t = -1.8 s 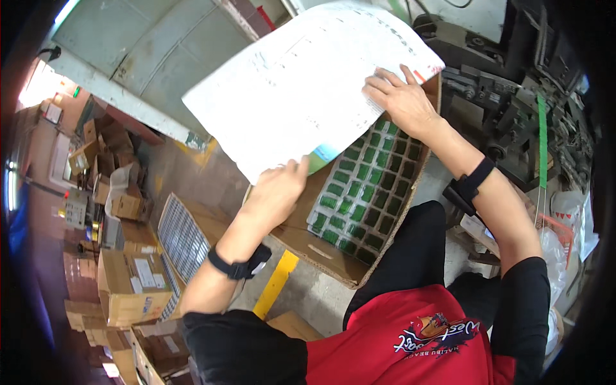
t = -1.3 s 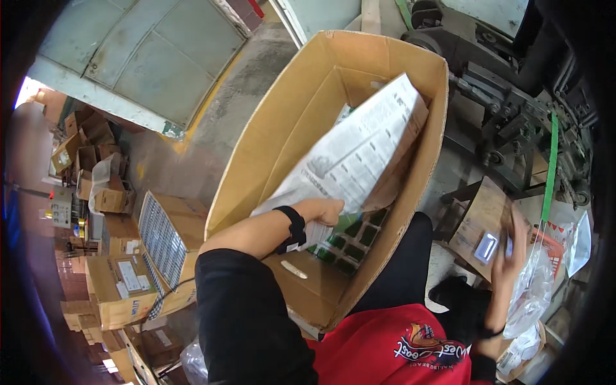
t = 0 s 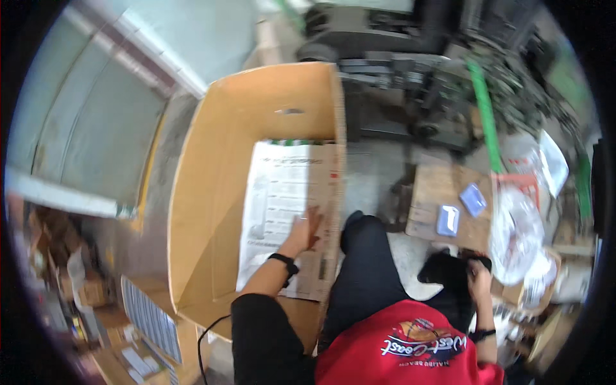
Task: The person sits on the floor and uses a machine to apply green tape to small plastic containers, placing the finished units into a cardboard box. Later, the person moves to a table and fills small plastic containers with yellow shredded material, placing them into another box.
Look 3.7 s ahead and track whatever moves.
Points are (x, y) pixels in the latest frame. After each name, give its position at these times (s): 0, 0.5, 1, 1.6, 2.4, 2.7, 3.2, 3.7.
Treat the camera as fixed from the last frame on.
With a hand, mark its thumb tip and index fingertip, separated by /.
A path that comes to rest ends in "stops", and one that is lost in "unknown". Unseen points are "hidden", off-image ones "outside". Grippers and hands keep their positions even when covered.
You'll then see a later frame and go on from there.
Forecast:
newspaper sheet: (289, 217) (283, 228) stops
clear plastic container for green clips: (448, 220) (445, 219) (435, 214) (435, 217) (456, 231) (482, 237) (487, 222) (491, 255)
left hand: (316, 237)/(319, 214) (374, 114)/(371, 95) (419, 206)/(420, 209) (425, 207)/(423, 209) (451, 215)/(455, 225) (474, 216)/(478, 218) (475, 207)/(481, 206) (488, 235)/(489, 239)
right hand: (470, 271)/(470, 264) (444, 225)/(449, 219) (430, 214)/(432, 215) (437, 218)/(434, 213) (484, 226)/(488, 207) (497, 177)/(492, 147) (496, 218)/(490, 206) (503, 248)/(506, 235)

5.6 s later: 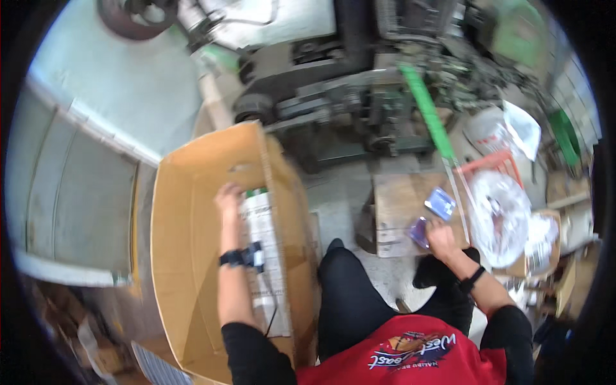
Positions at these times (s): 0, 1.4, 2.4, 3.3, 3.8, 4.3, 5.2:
clear plastic container for green clips: (421, 232) (436, 235) (465, 238) (494, 284) (225, 217) (269, 197) hidden
clear plastic container for green clips: hidden hidden hidden hidden (418, 229) (418, 229) (512, 198)
left hand: (237, 189)/(237, 183) (425, 230)/(425, 224) (437, 219)/(448, 218) (466, 241)/(457, 245) (224, 201)/(227, 205) (268, 202)/(266, 196) (469, 152)/(452, 137)
right hand: (432, 236)/(430, 228) (461, 185)/(455, 168) (455, 198)/(452, 190) (445, 236)/(446, 227) (432, 223)/(433, 215) (442, 227)/(442, 224) (506, 204)/(502, 204)

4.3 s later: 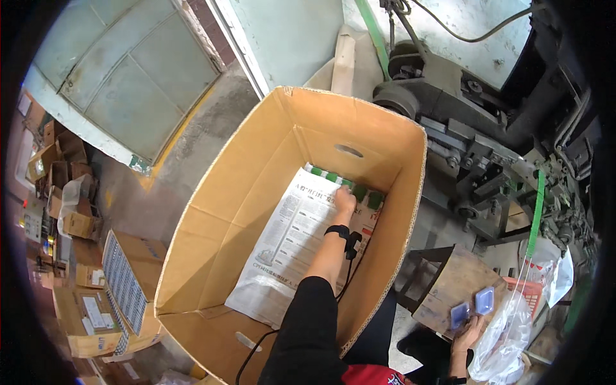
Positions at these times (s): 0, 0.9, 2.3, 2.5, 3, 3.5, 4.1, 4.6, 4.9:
clear plastic container for green clips: (459, 315) (531, 340) (484, 330) (484, 336) (501, 333) (328, 188) (343, 186) hidden hidden
clear plastic container for green clips: hidden hidden hidden hidden hidden (453, 316) (453, 316) (469, 310) (537, 328)
left hand: (349, 195)/(350, 188) (562, 302)/(558, 280) (484, 311)/(487, 315) (490, 317)/(490, 322) (524, 315)/(512, 309) (324, 180)/(324, 181) (325, 188)/(321, 179) (411, 145)/(416, 136) (555, 316)/(555, 292)
right hand: (468, 324)/(470, 321) (522, 341)/(521, 339) (496, 325)/(497, 315) (494, 339)/(499, 328) (457, 319)/(463, 313) (460, 322)/(465, 313) (461, 322)/(463, 318) (471, 316)/(476, 313) (530, 333)/(530, 332)

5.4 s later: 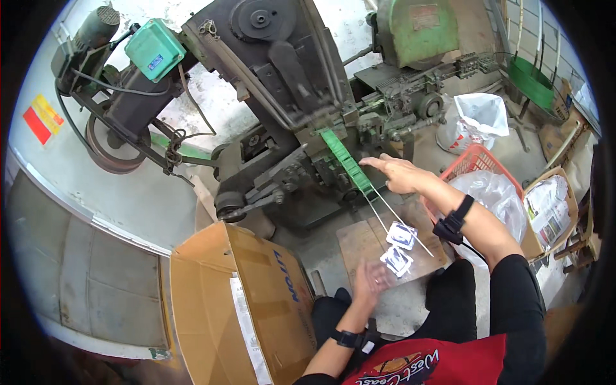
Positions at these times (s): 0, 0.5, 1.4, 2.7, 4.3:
clear plastic container for green clips: (377, 275) (413, 267) (415, 268) (405, 255) (255, 276)
left hand: (362, 257)/(381, 263) (394, 253)/(416, 253) (398, 256)/(420, 257) (391, 236)/(407, 237) (249, 280)/(247, 277)
right hand: (390, 179)/(364, 162) (394, 198)/(383, 195) (372, 166)/(349, 153) (414, 247)/(407, 239) (430, 257)/(428, 248)

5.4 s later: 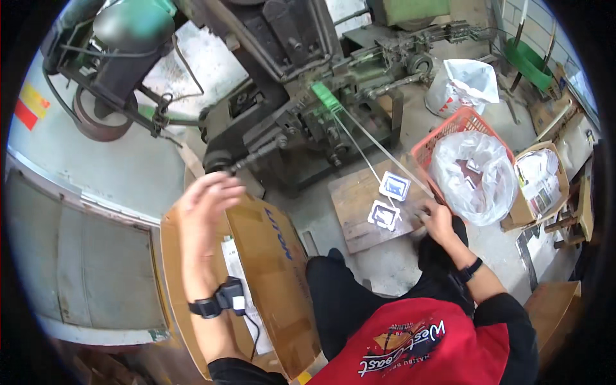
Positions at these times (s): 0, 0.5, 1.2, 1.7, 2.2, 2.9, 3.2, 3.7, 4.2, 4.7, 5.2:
clear plastic container for green clips: (416, 216) (392, 163) (340, 225) (351, 228) (354, 230) (383, 231) (409, 224) (397, 203) (409, 216) (404, 243) (198, 247)
left hand: (218, 185)/(225, 174) (377, 171)/(373, 158) (339, 217)/(340, 212) (352, 222)/(354, 218) (354, 224)/(356, 219) (366, 218)/(386, 217) (387, 212)/(409, 209) (380, 196)/(396, 190) (396, 196)/(407, 194) (400, 217)/(408, 225) (186, 238)/(190, 243)
right hand: (420, 213)/(421, 209) (403, 160)/(402, 163) (360, 112)/(336, 104) (352, 110)/(323, 99) (345, 104)/(322, 91) (365, 112)/(354, 109) (355, 131)/(351, 128) (403, 186)/(394, 181) (414, 205)/(409, 198) (457, 222)/(451, 214) (439, 251)/(436, 247)

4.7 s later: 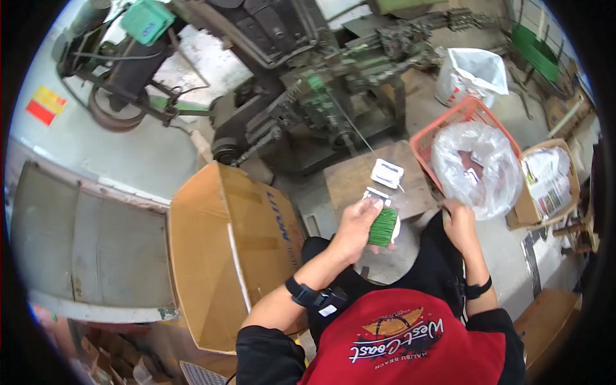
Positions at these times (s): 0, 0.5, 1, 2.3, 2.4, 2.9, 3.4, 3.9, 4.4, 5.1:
clear plastic container for green clips: (383, 227) (206, 219) (245, 232) hidden hidden hidden hidden hidden hidden hidden
wooden stool with yellow patterned seat: hidden hidden hidden (507, 375) (507, 375) (507, 375) (507, 375) (507, 375) outside hidden
left hand: (379, 201)/(389, 210) (195, 210)/(198, 215) (241, 235)/(240, 234) (172, 238)/(177, 232) (169, 241)/(174, 234) (197, 284)/(205, 274) (199, 287)/(206, 279) (279, 177)/(291, 171) (557, 124)/(549, 125) (582, 167)/(579, 169)
right hand: (450, 215)/(444, 206) (434, 244)/(432, 240) (429, 255)/(429, 253) (390, 204)/(390, 196) (389, 204)/(389, 196) (380, 205)/(382, 200) (392, 212)/(394, 200) (465, 262)/(464, 262) (475, 382)/(472, 384) unknown

